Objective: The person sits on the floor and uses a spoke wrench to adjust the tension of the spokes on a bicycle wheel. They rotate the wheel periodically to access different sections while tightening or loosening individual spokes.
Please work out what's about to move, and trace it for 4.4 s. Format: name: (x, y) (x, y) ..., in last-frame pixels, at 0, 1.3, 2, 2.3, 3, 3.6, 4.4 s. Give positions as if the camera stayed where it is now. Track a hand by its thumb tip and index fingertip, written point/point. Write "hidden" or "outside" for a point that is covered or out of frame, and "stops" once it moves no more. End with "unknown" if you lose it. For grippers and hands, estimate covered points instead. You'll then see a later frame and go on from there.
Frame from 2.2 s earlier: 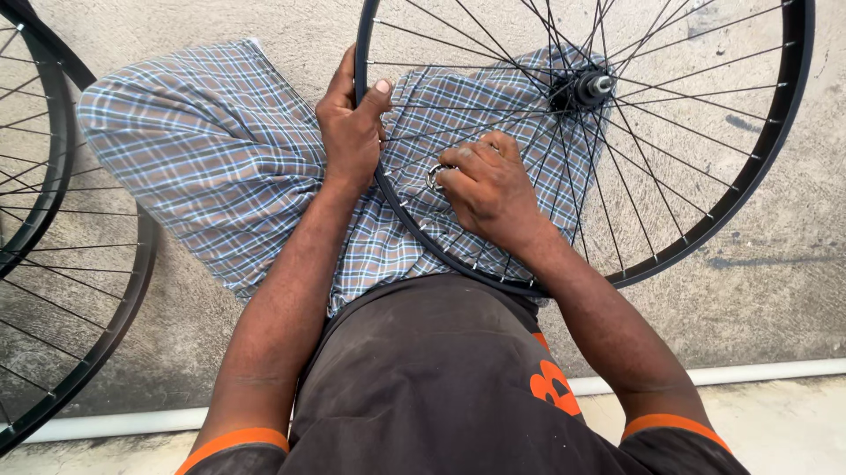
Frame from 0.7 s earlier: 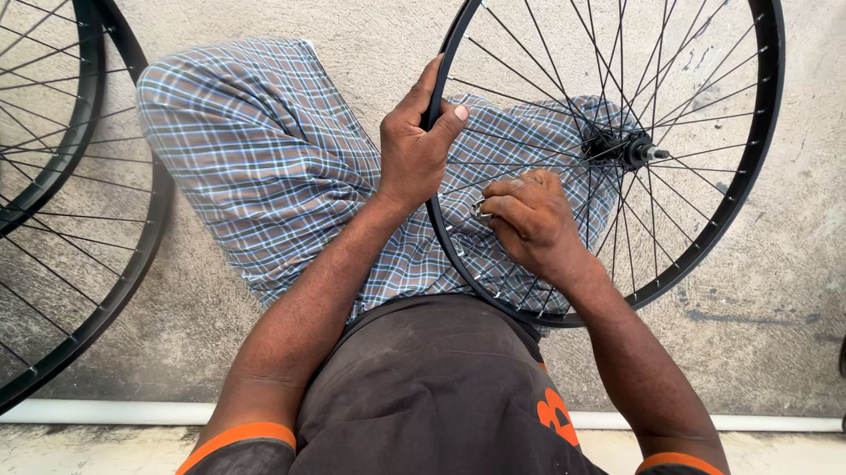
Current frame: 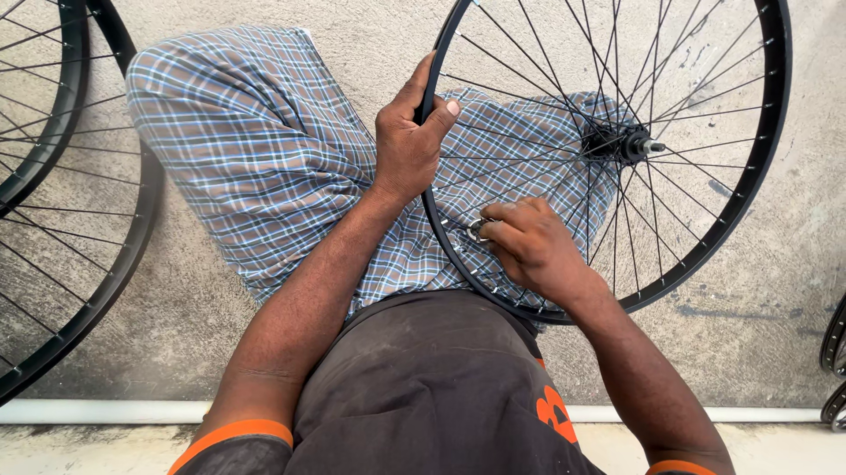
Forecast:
round silver spoke wrench: (481, 231) (476, 180) (454, 230) (447, 227) (438, 227) (450, 232) (456, 226)
left hand: (452, 107)/(432, 56) (454, 107)/(430, 52) (440, 119)/(418, 64) (442, 121)/(421, 67) (428, 116)/(410, 59) (445, 120)/(425, 60) (442, 118)/(424, 58)
right hand: (488, 238)/(484, 233) (476, 190)/(479, 180) (452, 240)/(450, 227) (452, 217)/(455, 212) (443, 241)/(441, 215) (451, 248)/(449, 230) (453, 251)/(452, 239)

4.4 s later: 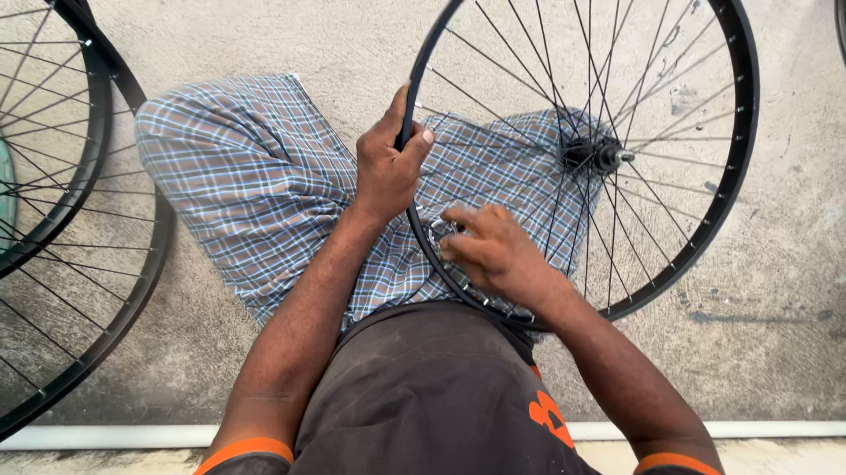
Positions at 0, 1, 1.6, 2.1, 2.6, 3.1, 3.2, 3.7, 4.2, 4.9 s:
black spoked bicycle wheel: (592, 156) (585, 150) (593, 173) (596, 167) (595, 169) (592, 165) (592, 161) (596, 162) (605, 164) (606, 167)
round silver spoke wrench: (447, 231) (443, 203) (443, 212) (433, 213) (429, 219) (423, 208) (421, 206) (427, 205) (441, 207) (443, 212)
left hand: (429, 131)/(408, 78) (416, 115)/(406, 71) (432, 133)/(416, 87) (427, 136)/(412, 92) (423, 141)/(413, 99) (422, 138)/(410, 95) (421, 137)/(407, 94) (428, 132)/(417, 88) (439, 132)/(425, 89) (443, 135)/(428, 93)
right hand: (446, 255)/(443, 244) (451, 213)/(445, 205) (453, 214)/(447, 204) (431, 226)/(432, 217) (433, 244)/(430, 213) (433, 229)/(435, 213) (436, 228)/(435, 213) (438, 219)/(444, 211) (446, 210)/(442, 204) (447, 223)/(443, 216)

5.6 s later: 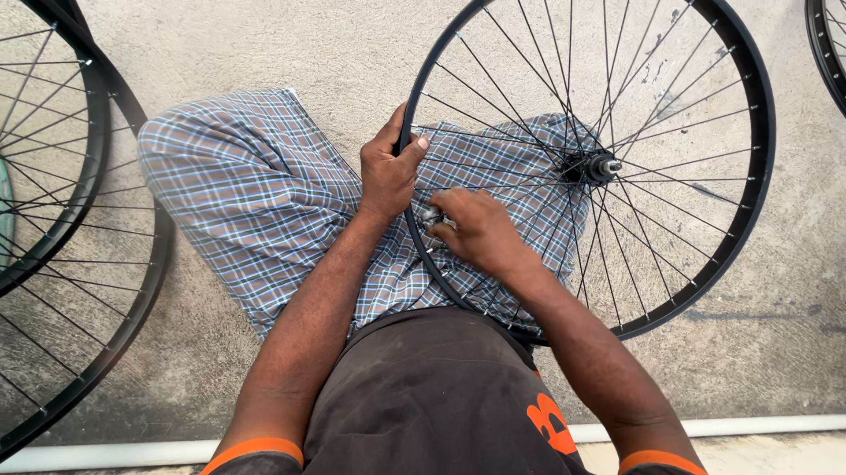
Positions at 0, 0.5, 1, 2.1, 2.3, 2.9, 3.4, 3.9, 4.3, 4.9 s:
round silver spoke wrench: (431, 216) (429, 218) (425, 218) (465, 206) (461, 208) (472, 217) (445, 227) stops
left hand: (425, 140)/(410, 100) (421, 140)/(408, 100) (417, 141)/(406, 102) (423, 145)/(403, 112) (421, 143)/(403, 108) (438, 144)/(423, 101) (446, 144)/(429, 103) (433, 146)/(417, 104) stops
right hand: (437, 219)/(429, 206) (424, 230)/(426, 207) (428, 239)/(430, 225) (459, 217)/(466, 203) (458, 220)/(463, 206) (474, 228)/(475, 213) (448, 239)/(447, 226) (450, 242)/(438, 223) (445, 228)/(442, 219) (453, 235)/(442, 218)

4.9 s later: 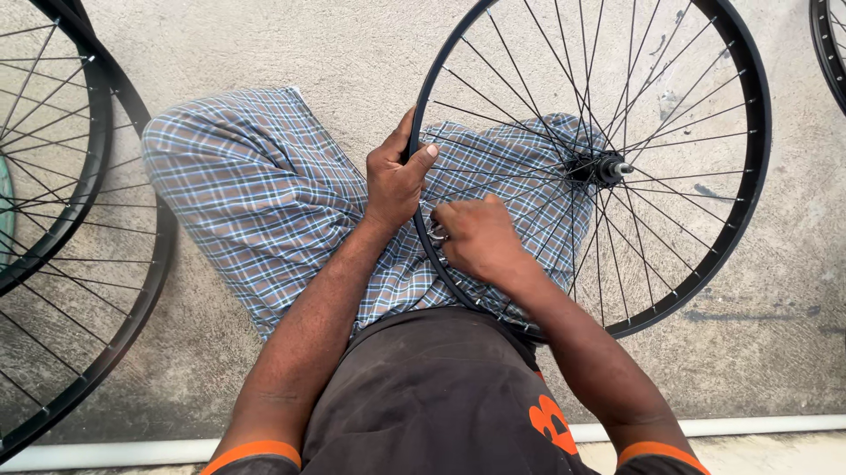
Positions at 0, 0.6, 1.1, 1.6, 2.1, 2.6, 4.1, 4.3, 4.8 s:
round silver spoke wrench: (439, 231) (463, 223) (448, 234) (439, 236) (441, 237) (470, 228) (435, 234) (426, 236) (428, 236)
left hand: (434, 148)/(417, 105) (429, 142)/(417, 100) (430, 147)/(414, 105) (425, 147)/(414, 106) (426, 145)/(411, 105) (438, 146)/(422, 103) (413, 146)/(401, 107) stops
right hand: (453, 238)/(442, 220) (465, 229)/(466, 217) (440, 246)/(440, 227) (441, 254)/(444, 239) (442, 255)/(444, 234) (473, 245)/(477, 231) (426, 251)/(427, 226) (427, 242)/(426, 220) (431, 259)/(424, 217)

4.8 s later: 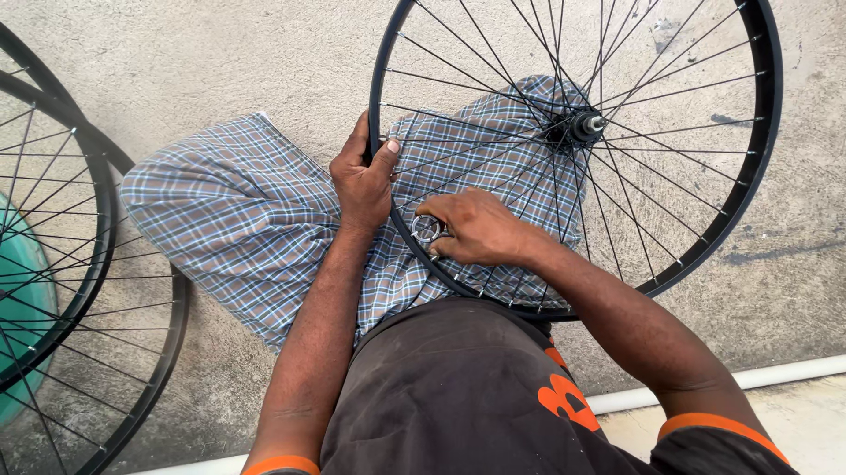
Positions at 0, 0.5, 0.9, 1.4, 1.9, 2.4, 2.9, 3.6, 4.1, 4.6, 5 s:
round silver spoke wrench: (427, 228) (428, 228) (429, 222) (428, 194) (471, 217) (457, 226) (437, 232) (451, 231) (445, 231) (417, 197) (426, 206)
left hand: (396, 142)/(374, 106) (398, 140)/(376, 103) (399, 138)/(377, 101) (395, 110)/(381, 77) (406, 135)/(390, 101) (407, 135)/(381, 99) (410, 138)/(381, 98) (417, 137)/(387, 94) (416, 137)/(388, 97) (402, 131)/(382, 98) (403, 137)/(388, 107)
right hand: (434, 251)/(420, 211) (433, 230)/(430, 213) (433, 239)/(420, 208) (436, 209)/(440, 204) (480, 227)/(472, 215) (460, 227)/(450, 215) (437, 240)/(433, 230) (460, 252)/(456, 239) (450, 249)/(447, 231) (422, 198)/(427, 200) (427, 221)/(427, 213)

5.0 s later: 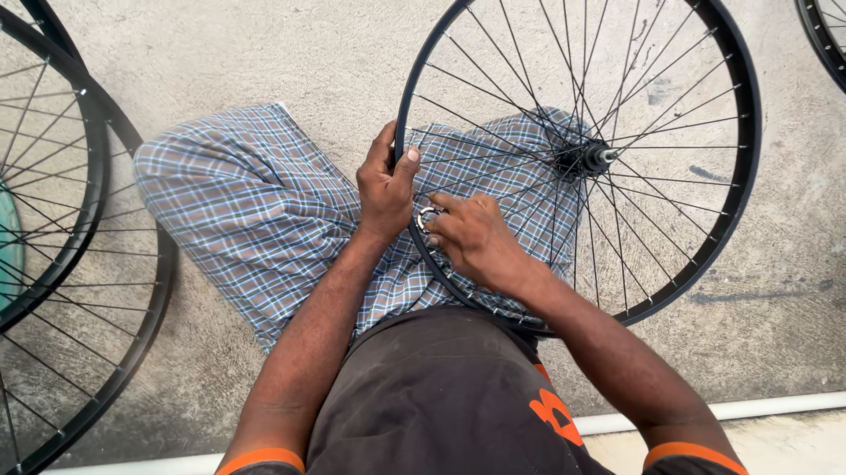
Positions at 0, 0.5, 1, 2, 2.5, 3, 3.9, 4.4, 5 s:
round silver spoke wrench: (430, 219) (431, 214) (431, 196) (428, 234) (424, 239) (427, 238) (433, 237) (435, 239) (426, 237)
left hand: (415, 150)/(402, 120) (416, 144)/(403, 114) (417, 128)/(405, 97) (413, 146)/(394, 107) (407, 148)/(388, 111) (409, 147)/(389, 110) (415, 146)/(397, 108) stops
right hand: (429, 233)/(431, 225) (431, 225)/(421, 207) (431, 196)/(434, 194) (433, 248)/(430, 230) (440, 256)/(420, 225) (430, 260)/(432, 244) (438, 253)/(432, 228) (440, 259)/(443, 246) (436, 237)/(432, 229)

